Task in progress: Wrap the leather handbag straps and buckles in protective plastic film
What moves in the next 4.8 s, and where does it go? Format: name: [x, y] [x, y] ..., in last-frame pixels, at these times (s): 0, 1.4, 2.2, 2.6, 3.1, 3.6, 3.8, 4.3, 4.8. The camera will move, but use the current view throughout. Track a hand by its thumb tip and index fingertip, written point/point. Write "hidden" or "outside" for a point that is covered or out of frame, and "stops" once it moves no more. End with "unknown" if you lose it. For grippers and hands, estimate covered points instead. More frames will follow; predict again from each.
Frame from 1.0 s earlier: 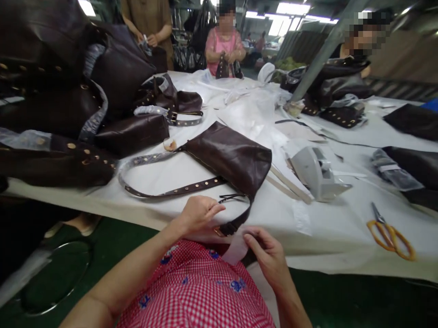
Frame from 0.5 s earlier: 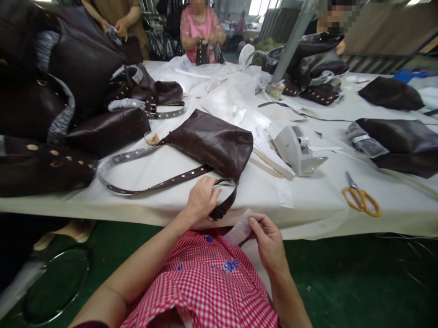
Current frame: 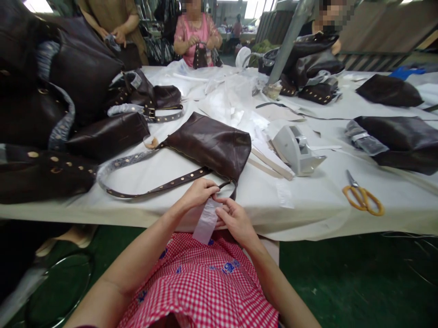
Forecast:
small clear plastic film sleeve: [207, 220] [207, 215] [205, 222] [208, 219] [208, 221] [212, 213] [210, 215] [209, 221] [208, 221]
left hand: [217, 190]/[218, 197] [212, 207]/[209, 209] [217, 214]/[212, 215] [220, 209]/[214, 210] [220, 209]/[214, 208] [216, 206]/[214, 210] [217, 207]/[214, 208] [220, 209]/[217, 211] [220, 207]/[216, 210]
right hand: [215, 209]/[216, 204] [220, 191]/[222, 196] [223, 194]/[225, 198] stops

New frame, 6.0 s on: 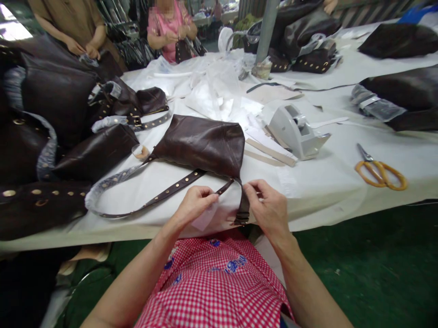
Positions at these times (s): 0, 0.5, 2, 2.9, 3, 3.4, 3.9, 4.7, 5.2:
small clear plastic film sleeve: [205, 216] [211, 208] [229, 198] [231, 191] [231, 190] [232, 188] [234, 189] [229, 192] [232, 188]
left hand: [220, 198]/[215, 206] [223, 196]/[220, 204] [229, 182]/[230, 187] [234, 185]/[229, 184] [235, 188]/[230, 191] [229, 185]/[232, 192] [229, 191]/[229, 193] [233, 189]/[232, 194] [230, 182]/[228, 192]
right hand: [241, 187]/[241, 187] [238, 185]/[238, 177] [240, 180]/[234, 173] [233, 180]/[230, 181] [234, 179]/[231, 181] [237, 179]/[234, 182] [239, 206]/[227, 203] [237, 182]/[239, 189] [238, 184]/[238, 185]

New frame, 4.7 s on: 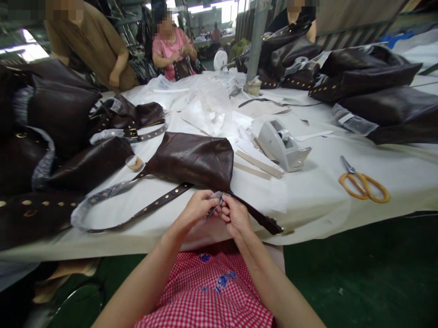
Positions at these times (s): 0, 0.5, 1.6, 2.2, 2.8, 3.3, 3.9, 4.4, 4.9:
small clear plastic film sleeve: [215, 204] [218, 199] hidden [212, 208] [217, 204] [220, 198] [217, 205] [214, 211] [211, 215]
left hand: [219, 201]/[218, 206] [217, 194]/[214, 204] [221, 200]/[223, 204] [223, 201]/[219, 206] [218, 200]/[216, 206] [215, 199]/[216, 205] [217, 203]/[217, 205] [203, 218]/[207, 218] [216, 205]/[217, 213]

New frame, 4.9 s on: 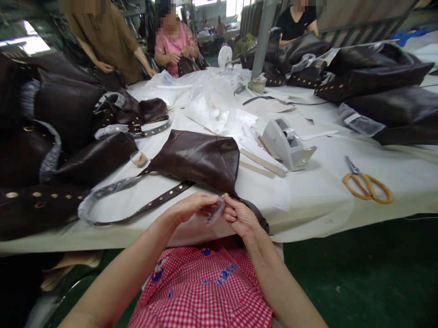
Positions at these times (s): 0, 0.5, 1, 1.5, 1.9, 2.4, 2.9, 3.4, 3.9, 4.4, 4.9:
dark brown leather handbag with studded strap: [201, 159] [199, 160] [198, 160] [188, 158] [188, 159] [190, 159] [190, 161] [194, 161] stops
small clear plastic film sleeve: [216, 211] [214, 215] [215, 213] [217, 211] [222, 213] [221, 212] [226, 209] [226, 211] [226, 216] [224, 218] [226, 214]
left hand: [220, 201]/[221, 209] [228, 203]/[224, 205] [227, 202]/[222, 204] [226, 200]/[220, 204] [228, 201]/[224, 205] [227, 201]/[225, 205] [225, 198]/[228, 203] [220, 204]/[221, 207] [225, 209]/[221, 215] [221, 203]/[223, 200] [222, 204]/[222, 210]
right hand: [221, 193]/[226, 199] [223, 195]/[228, 200] [224, 194]/[226, 198] [268, 209]/[261, 211] [304, 135]/[305, 140] [294, 131]/[296, 132] unknown

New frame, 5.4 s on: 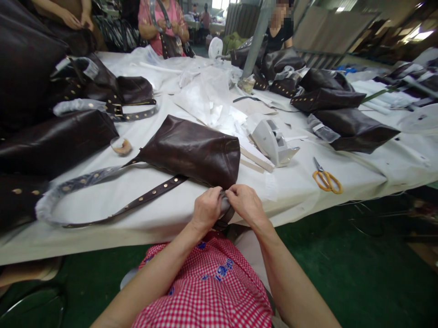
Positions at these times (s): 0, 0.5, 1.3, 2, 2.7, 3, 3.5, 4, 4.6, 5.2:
small clear plastic film sleeve: [224, 205] [224, 209] [224, 208] [237, 207] [238, 198] [234, 198] [234, 205] [226, 202] [223, 210] [230, 209]
left hand: [221, 196]/[222, 196] [223, 199]/[223, 201] [219, 194]/[223, 196] [222, 196]/[227, 197] [228, 197]/[226, 198] [227, 196]/[222, 192] [231, 198]/[221, 193] [228, 203]/[224, 193] [223, 197]/[223, 196] [223, 195]/[227, 199]
right hand: [230, 192]/[228, 198] [230, 194]/[228, 199] [236, 201]/[238, 188] [234, 201]/[229, 204] [229, 198]/[227, 202] [230, 196]/[223, 197] [233, 193]/[227, 195] [233, 196]/[225, 196] [230, 194]/[225, 198] [227, 195]/[224, 199]

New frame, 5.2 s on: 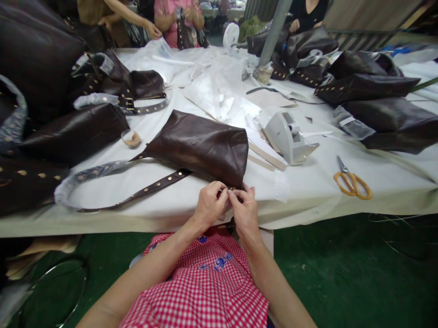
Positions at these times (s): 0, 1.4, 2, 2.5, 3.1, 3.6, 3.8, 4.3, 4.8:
dark brown leather handbag with studded strap: [200, 146] [200, 147] [201, 152] [201, 152] [202, 152] [200, 142] [200, 140] [204, 132] [202, 136]
small clear plastic film sleeve: [227, 206] [234, 213] [224, 215] [224, 215] [224, 215] [224, 215] [224, 215] hidden hidden
left hand: [226, 190]/[229, 195] [228, 188]/[228, 195] [208, 194]/[210, 188] [161, 178]/[169, 179] [212, 226]/[216, 236] [220, 226]/[220, 217] [221, 225]/[224, 213] [223, 188]/[225, 169] [186, 189]/[191, 181]
right hand: [230, 191]/[227, 195] [240, 200]/[232, 195] [240, 208]/[245, 205] [232, 218]/[232, 216] [225, 207]/[229, 208] [228, 209]/[227, 200] [230, 209]/[230, 197] [231, 169]/[232, 172] [236, 185]/[235, 181]

